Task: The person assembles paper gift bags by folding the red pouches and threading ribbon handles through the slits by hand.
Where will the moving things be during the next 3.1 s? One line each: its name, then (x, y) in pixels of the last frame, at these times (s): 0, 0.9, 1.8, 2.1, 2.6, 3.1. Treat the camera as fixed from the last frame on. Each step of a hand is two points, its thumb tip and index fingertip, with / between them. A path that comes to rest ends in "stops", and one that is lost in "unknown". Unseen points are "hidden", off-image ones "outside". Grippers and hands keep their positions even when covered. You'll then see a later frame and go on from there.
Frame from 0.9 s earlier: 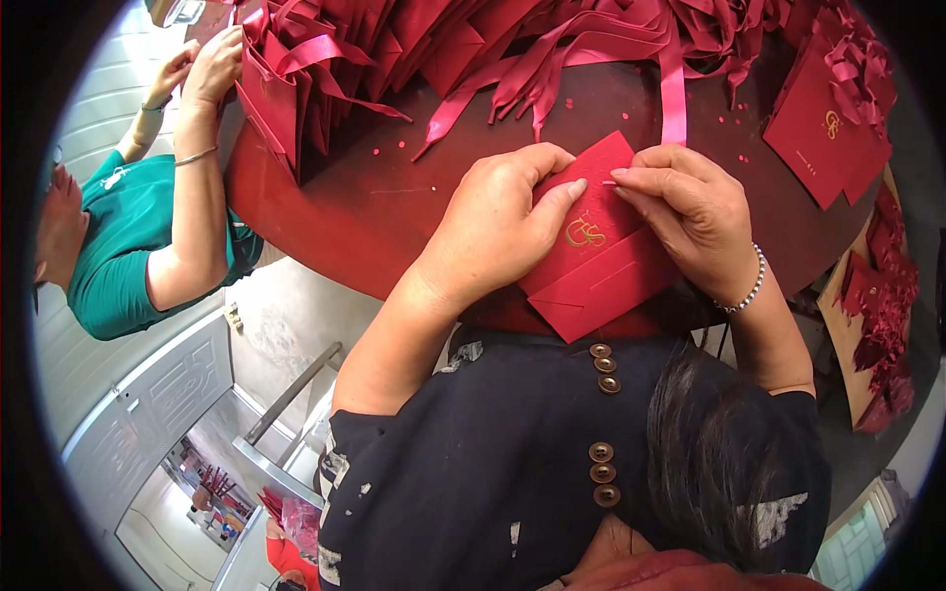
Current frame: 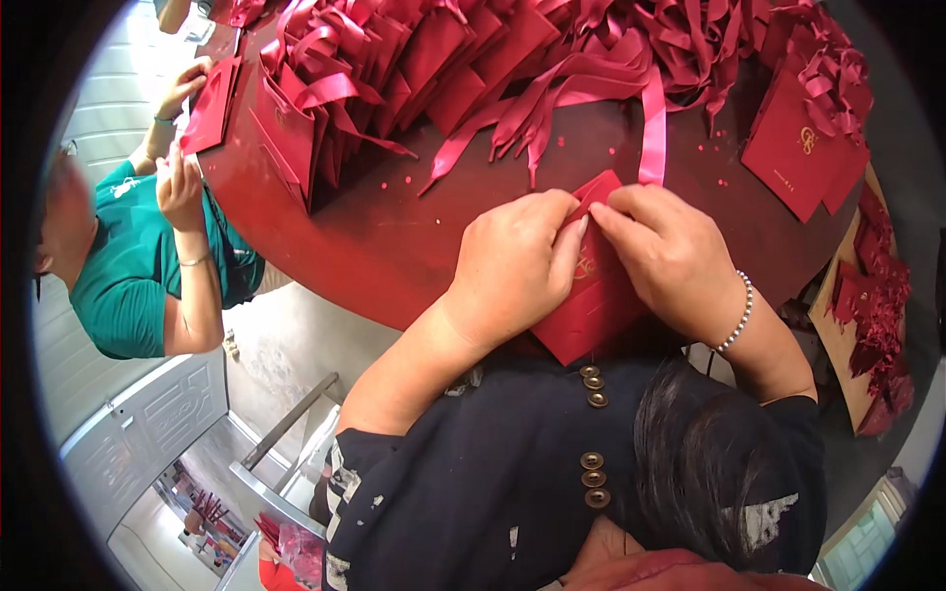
red paper gift bag: (591, 281) (625, 279) (612, 292) (609, 293) (598, 295) (588, 291)
pink satin ribbon: (652, 148) (665, 119) (627, 225) (666, 191) (621, 182) (653, 237)
left hand: (578, 226)/(572, 213) (586, 287)/(598, 272) (595, 263)/(591, 243) (593, 259)/(588, 238) (585, 253)/(579, 231) (544, 279)/(527, 244)
right hand: (616, 236)/(606, 213) (637, 254)/(645, 237) (619, 182)/(637, 228) (689, 183)/(661, 143) (691, 206)/(680, 155) (694, 246)/(708, 241)

